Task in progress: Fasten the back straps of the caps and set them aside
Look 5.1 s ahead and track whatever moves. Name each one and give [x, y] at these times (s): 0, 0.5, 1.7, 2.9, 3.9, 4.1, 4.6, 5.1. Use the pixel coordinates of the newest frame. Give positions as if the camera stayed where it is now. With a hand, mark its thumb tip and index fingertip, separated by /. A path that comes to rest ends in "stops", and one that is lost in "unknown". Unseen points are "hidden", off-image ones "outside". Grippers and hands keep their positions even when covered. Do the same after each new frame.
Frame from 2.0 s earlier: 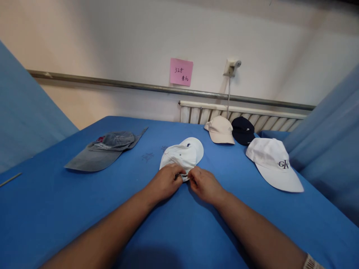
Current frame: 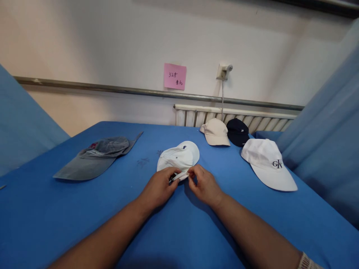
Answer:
white cap with small pony logo: [178, 160] [178, 161] [179, 163] [180, 162] [182, 163] [183, 167] stops
left hand: [179, 179]/[183, 173] [178, 176]/[180, 176] [181, 180]/[179, 181] [182, 181]/[181, 177] [181, 194]/[189, 188] [182, 186]/[184, 182] [168, 180]/[165, 184] [172, 174]/[167, 177]
right hand: [191, 178]/[188, 175] [187, 182]/[182, 172] [188, 180]/[183, 180] [186, 181]/[184, 176] [200, 173]/[198, 171] [207, 173]/[201, 170] [180, 196]/[184, 187] [186, 186]/[186, 188]

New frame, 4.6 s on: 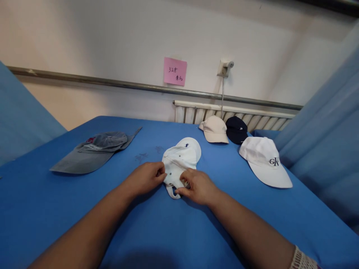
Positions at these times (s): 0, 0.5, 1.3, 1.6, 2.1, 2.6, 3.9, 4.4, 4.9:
white cap with small pony logo: [181, 162] [181, 162] [181, 165] [182, 168] [182, 170] [180, 174] [179, 177] [175, 185] [179, 191]
left hand: [165, 175]/[163, 179] [170, 169]/[164, 172] [175, 170]/[175, 165] [181, 178]/[181, 171] [177, 180]/[177, 180] [164, 179]/[163, 176] [164, 166]/[163, 165] [170, 168]/[169, 170] [179, 178]/[176, 176]
right hand: [177, 191]/[181, 182] [183, 182]/[183, 183] [188, 171]/[191, 174] [188, 176]/[189, 177] [190, 175]/[191, 176] [192, 166]/[191, 163] [199, 166]/[199, 166] [189, 174]/[183, 175] [186, 178]/[182, 177]

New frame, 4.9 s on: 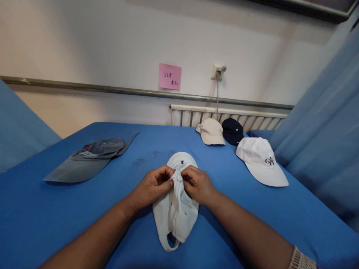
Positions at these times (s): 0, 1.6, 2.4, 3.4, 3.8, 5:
left hand: [176, 182]/[174, 181] [179, 187]/[182, 184] [167, 173]/[169, 174] [158, 192]/[154, 190] [159, 202]/[162, 199] [155, 206]/[162, 201]
right hand: [184, 182]/[179, 181] [185, 173]/[187, 171] [203, 172]/[201, 173] [193, 180]/[196, 186] [187, 187]/[188, 187] [191, 189]/[192, 191]

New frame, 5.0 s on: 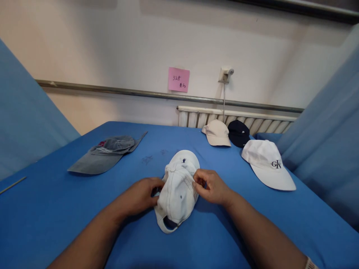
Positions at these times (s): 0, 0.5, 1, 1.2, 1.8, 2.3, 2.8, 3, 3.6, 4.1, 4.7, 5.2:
white cap with small pony logo: [179, 188] [177, 185] [173, 180] [175, 185] [173, 183] [162, 185] [159, 186] [162, 187] [231, 142] [243, 158] [234, 160] [234, 160]
left hand: [163, 198]/[169, 194] [159, 182]/[158, 183] [148, 172]/[145, 175] [151, 175]/[152, 169] [151, 178]/[146, 177] [148, 166]/[138, 167] [148, 167]/[139, 165] [146, 165]/[142, 162] [150, 169]/[148, 168] [157, 173]/[154, 173] [161, 178]/[159, 178] [163, 182]/[162, 182]
right hand: [196, 185]/[198, 187] [198, 185]/[200, 187] [198, 184]/[200, 186] [197, 184]/[199, 186] [197, 184]/[199, 186] [188, 192]/[186, 191] [192, 165]/[194, 169] [201, 170]/[205, 172] [253, 167]/[256, 164] [260, 181]/[264, 179] [255, 187]/[256, 184] [258, 194]/[262, 188]

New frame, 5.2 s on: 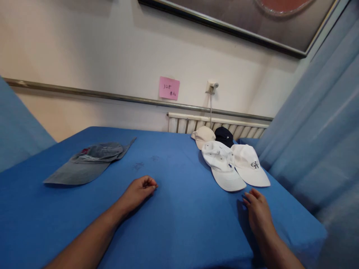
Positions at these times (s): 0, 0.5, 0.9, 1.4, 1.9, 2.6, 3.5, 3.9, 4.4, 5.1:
grey denim cap with lettering: [89, 162] [89, 162] [87, 161] [170, 166] [168, 162] [167, 162] [171, 163] [171, 165] stops
left hand: [157, 188]/[156, 187] [131, 164]/[128, 152] [115, 158]/[113, 160] [157, 173]/[161, 175] [159, 176]/[166, 169] [163, 164]/[162, 172] [167, 178]/[171, 169] [163, 173]/[166, 168] [144, 159]/[143, 152] [167, 172]/[168, 175]
right hand: [243, 193]/[246, 187] [180, 183]/[177, 179] [180, 187]/[176, 186] [197, 169]/[197, 162] unknown

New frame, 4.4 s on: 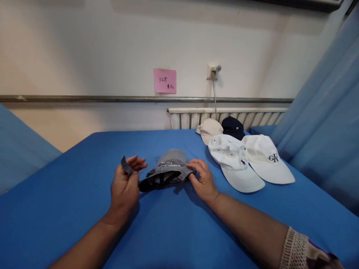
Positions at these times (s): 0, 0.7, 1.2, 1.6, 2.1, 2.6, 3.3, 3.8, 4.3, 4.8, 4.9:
left hand: [139, 168]/[138, 159] [169, 178]/[171, 180] [173, 184]/[173, 184] [175, 188]/[174, 187] [174, 190]/[173, 193] [176, 196]/[175, 197] [156, 173]/[169, 184] [172, 187]/[171, 194] [173, 190]/[172, 191] [173, 194]/[174, 188] [172, 193]/[175, 188]
right hand: [190, 173]/[185, 167] [184, 181]/[185, 180] [181, 185]/[179, 176] [180, 187]/[180, 187] [178, 192]/[176, 186] [177, 195]/[175, 188] [180, 190]/[179, 183] [178, 192]/[178, 185] [178, 196]/[175, 189] stops

